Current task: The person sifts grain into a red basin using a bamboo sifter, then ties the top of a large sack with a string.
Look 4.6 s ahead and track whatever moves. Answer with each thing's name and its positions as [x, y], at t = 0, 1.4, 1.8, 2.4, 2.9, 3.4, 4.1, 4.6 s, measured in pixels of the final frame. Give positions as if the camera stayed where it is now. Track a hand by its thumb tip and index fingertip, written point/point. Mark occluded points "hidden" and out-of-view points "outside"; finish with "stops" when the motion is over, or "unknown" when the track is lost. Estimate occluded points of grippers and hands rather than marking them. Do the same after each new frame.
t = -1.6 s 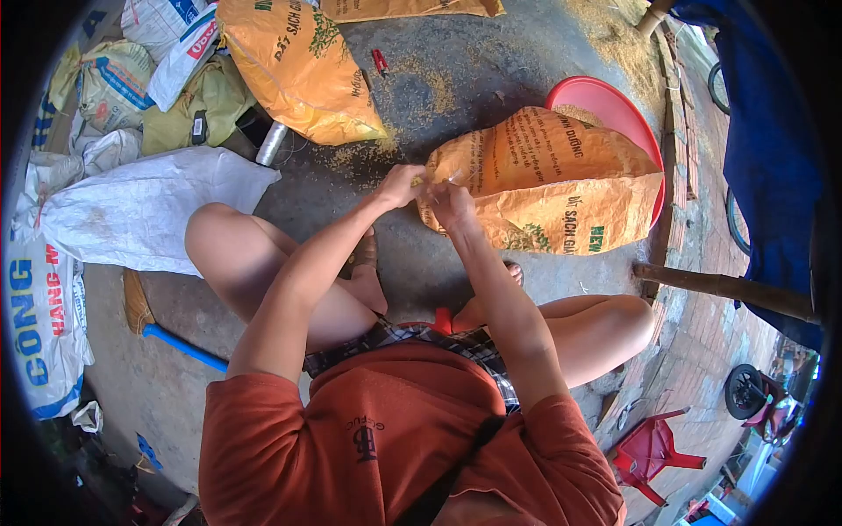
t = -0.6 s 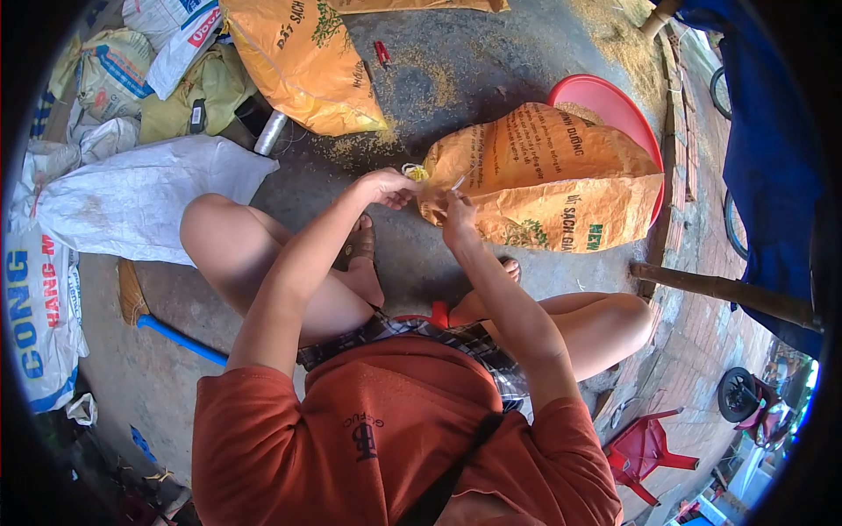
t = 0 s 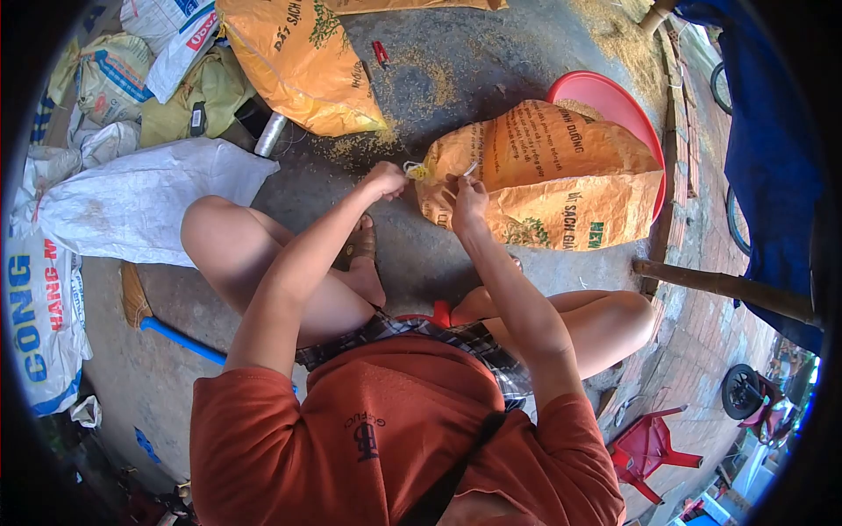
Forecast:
white string: [418, 171] [417, 182] [419, 188] [416, 184] [429, 183] stops
left hand: [409, 181]/[410, 183] [413, 173]/[422, 176] [417, 185]/[422, 192] [417, 185]/[416, 195] [425, 184]/[423, 192] [426, 191]/[424, 196] stops
right hand: [464, 175]/[459, 178] [445, 184]/[448, 184] [431, 196]/[430, 192] [426, 195]/[433, 194] [431, 187]/[438, 185] [432, 187]/[441, 187] [434, 189]/[434, 195] [437, 186]/[435, 193]

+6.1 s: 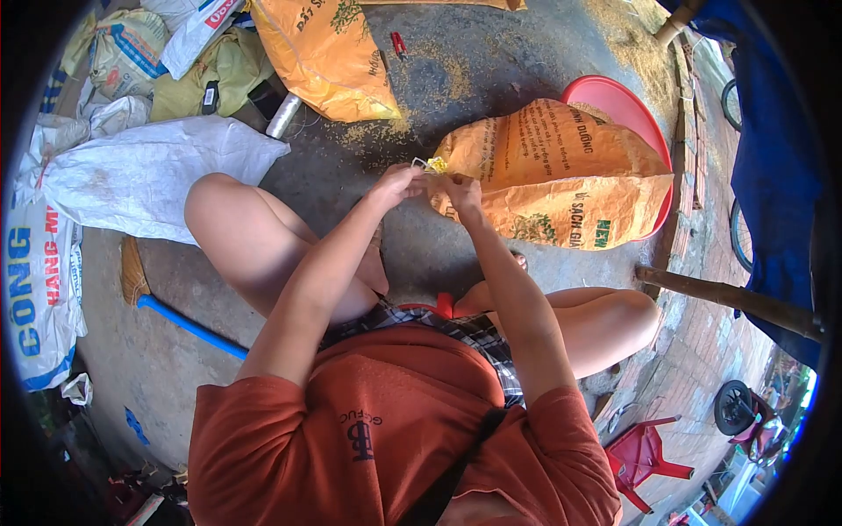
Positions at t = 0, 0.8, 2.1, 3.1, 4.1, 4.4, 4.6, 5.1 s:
blue-handled straw broom: [160, 308] [160, 308] [182, 321] [154, 388] [179, 353] stops
left hand: [421, 169]/[424, 171] [412, 179]/[409, 183] [236, 335]/[226, 334] [211, 361]/[209, 370] [438, 158]/[442, 143] [436, 171]/[436, 157] [433, 171]/[429, 158] [430, 165]/[426, 165]
right hand: [442, 177]/[446, 180] [431, 179]/[434, 158] [447, 183]/[457, 168] [445, 183]/[452, 179] [462, 191]/[465, 183] [455, 195]/[461, 181] [463, 187]/[464, 184] [461, 185]/[462, 177]

